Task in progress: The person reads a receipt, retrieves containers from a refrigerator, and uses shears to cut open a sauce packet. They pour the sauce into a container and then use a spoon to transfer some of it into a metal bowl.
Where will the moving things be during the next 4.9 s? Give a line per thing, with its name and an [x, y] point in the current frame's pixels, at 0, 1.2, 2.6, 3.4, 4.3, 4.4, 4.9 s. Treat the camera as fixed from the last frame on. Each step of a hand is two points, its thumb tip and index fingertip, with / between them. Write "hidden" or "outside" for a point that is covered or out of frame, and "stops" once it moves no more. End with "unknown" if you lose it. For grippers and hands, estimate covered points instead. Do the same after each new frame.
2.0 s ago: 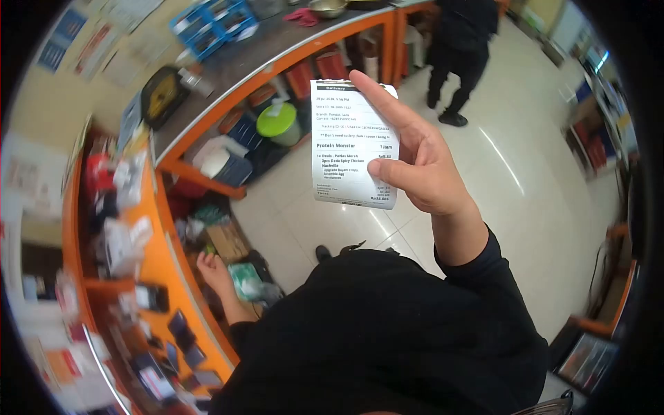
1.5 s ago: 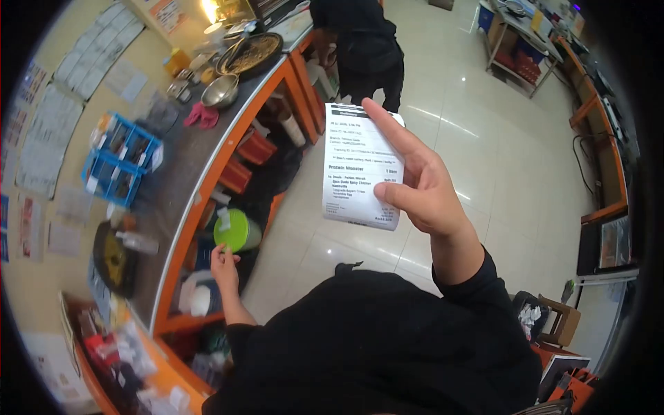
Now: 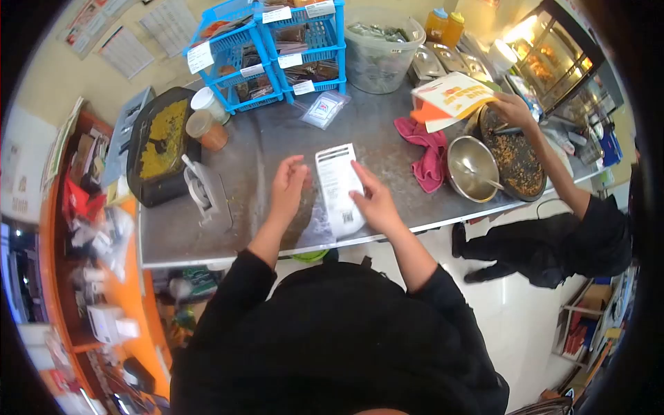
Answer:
white paper receipt: [340, 190] [387, 163] hidden hidden hidden hidden hidden
left hand: [304, 170]/[305, 162] [449, 259]/[464, 253] [531, 386]/[530, 384] outside outside outside unknown
right hand: [354, 199]/[356, 167] [457, 290]/[465, 278] outside outside unknown

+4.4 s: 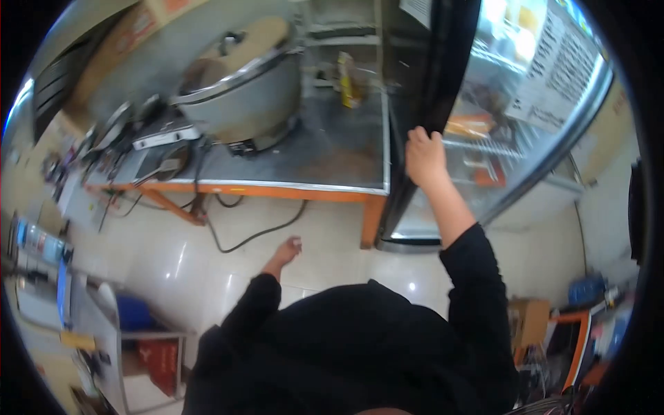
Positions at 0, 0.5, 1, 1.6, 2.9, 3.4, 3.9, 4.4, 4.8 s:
glass refrigerator door: [506, 119] [546, 249] [549, 276] [542, 291] [559, 250] [559, 250] [559, 250] [568, 279] [578, 247]
steel pan of dark sauce with yellow tape: hidden hidden [440, 157] [437, 151] [410, 211] [363, 220] [399, 225] [430, 295] [364, 349]
steel pan of red-brown sauce: hidden [472, 160] [472, 160] [472, 160] [472, 159] [468, 181] [507, 347] [518, 355] [508, 355]
left hand: [301, 249]/[300, 242] [413, 225]/[417, 227] [446, 154]/[443, 156] [436, 146]/[436, 148] [405, 236]/[405, 239] [355, 245]/[354, 248] [405, 265]/[403, 267] [431, 329]/[430, 322] [376, 378]/[372, 371]
right hand: [413, 158]/[416, 154] [457, 292]/[487, 290] [515, 317]/[523, 322] [485, 326]/[495, 329] [487, 156]/[482, 162] [491, 193]/[489, 193] [532, 353]/[530, 342] [546, 348]/[546, 350] [538, 351]/[535, 352]

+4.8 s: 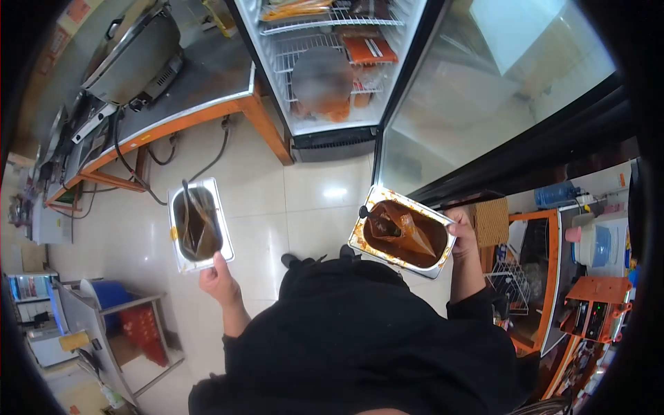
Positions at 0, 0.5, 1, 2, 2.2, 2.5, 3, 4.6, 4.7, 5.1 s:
glass refrigerator door: [493, 99] [442, 114] stops
steel pan of dark sauce with yellow tape: [200, 223] [154, 231] [139, 204] [136, 151] [138, 138] [140, 129] [143, 125] [116, 240] [117, 259] [118, 311]
steel pan of red-brown sauce: [405, 232] [350, 200] [238, 128] [202, 69] [202, 69] [202, 69] [202, 69] [202, 69] [202, 69] [197, 65]
red sauce packet: [368, 49] [368, 49] [368, 49] [371, 48] [376, 49] [327, 52] [329, 47] [356, 50] stops
left hand: [217, 255]/[216, 248] [164, 254]/[167, 251] [142, 228]/[147, 230] [129, 155]/[133, 159] [129, 139]/[132, 144] [131, 125]/[132, 131] [133, 118]/[135, 125] [115, 259]/[118, 255] [117, 277]/[121, 273] [121, 323]/[126, 321]
right hand: [452, 227]/[452, 231] [399, 207]/[398, 214] [261, 127]/[259, 130] [349, 54]/[367, 43] [357, 52]/[362, 49] [308, 59]/[313, 58] [307, 49]/[319, 51] [374, 225]/[374, 227] [319, 192]/[314, 195] [199, 63]/[205, 69]

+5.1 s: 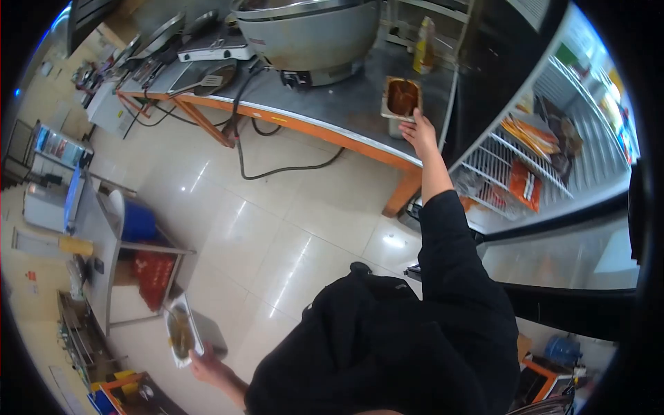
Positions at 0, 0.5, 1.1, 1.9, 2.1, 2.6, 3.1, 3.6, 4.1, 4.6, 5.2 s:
steel pan of dark sauce with yellow tape: [185, 330] [188, 380] [183, 405] [177, 412] outside outside outside outside stops
steel pan of red-brown sauce: [402, 101] [214, 177] [139, 323] [130, 364] [130, 358] [117, 367] [124, 413] outside stops
left hand: [190, 351]/[194, 346] [184, 389]/[189, 384] [183, 409]/[183, 408] [174, 412]/[175, 410] outside/[177, 414] outside outside outside outside [122, 404]/[123, 406] [122, 405]/[123, 408]
right hand: [416, 109]/[410, 114] [241, 183]/[238, 183] [138, 311]/[138, 312] [115, 352]/[118, 356] [119, 348]/[121, 351] [108, 362]/[110, 363] [115, 407]/[116, 408] outside outside/[123, 414] [133, 359]/[134, 359] [135, 356]/[135, 352]

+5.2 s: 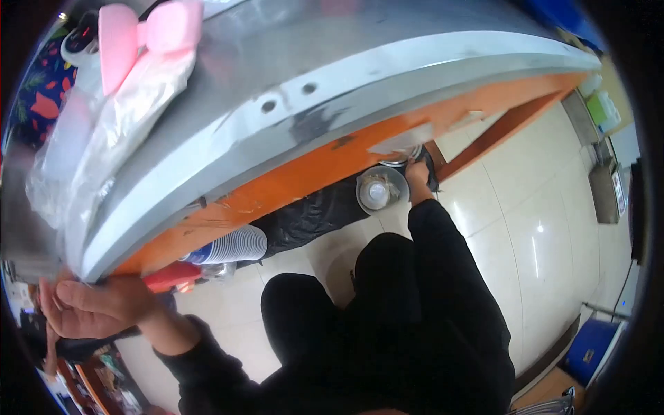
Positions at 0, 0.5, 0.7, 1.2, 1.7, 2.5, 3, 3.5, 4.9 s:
deep steel mixing bowl: [398, 158] [395, 159] [395, 153] [379, 146] [395, 158] [396, 127] [377, 160] [326, 272] hidden
shallow steel bowl: hidden hidden hidden hidden [384, 165] [383, 141] hidden hidden hidden
pale pink rice paddle: hidden hidden hidden [359, 161] [380, 185] stops
left hand: [60, 292]/[44, 279] [62, 282]/[60, 259] [60, 285]/[62, 257] [58, 275]/[64, 245] [60, 269]/[70, 247] [66, 273]/[60, 230] [70, 261]/[48, 265] [75, 249]/[50, 252] unknown
right hand: [411, 157]/[422, 161] [409, 150]/[422, 147] [407, 147]/[418, 149] [405, 147]/[409, 141] [409, 170]/[404, 165] [421, 142]/[417, 138] [414, 145]/[414, 129] [355, 232]/[350, 223] unknown

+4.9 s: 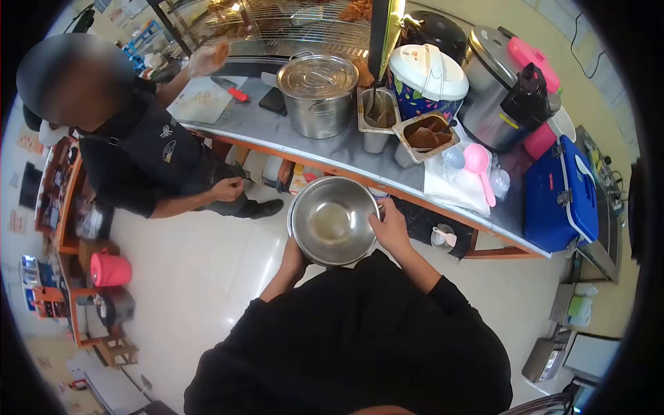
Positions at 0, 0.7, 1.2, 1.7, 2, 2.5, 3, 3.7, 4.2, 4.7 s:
deep steel mixing bowl: [334, 220] [362, 194] [457, 150] [494, 143] [499, 136] [504, 144] [507, 162] [517, 200] [519, 177] [519, 177]
shallow steel bowl: [328, 222] [356, 192] [365, 187] [383, 174] [372, 155] [319, 143] [263, 120] [286, 96] stops
left hand: [299, 227]/[313, 227] [318, 202]/[326, 203] [320, 197]/[327, 196] [336, 191]/[344, 188] [320, 183]/[330, 176] [305, 169]/[314, 161] [266, 133]/[273, 129] [315, 124]/[322, 134] [391, 132]/[402, 145] [408, 135]/[412, 148]
right hand: [372, 216]/[380, 208] [396, 191]/[401, 191] [484, 160]/[487, 156] [513, 156]/[515, 154] [519, 152]/[520, 150] [521, 162]/[524, 161] [525, 184]/[528, 186] [523, 221]/[522, 228] [463, 126]/[465, 120] [441, 120]/[445, 122]

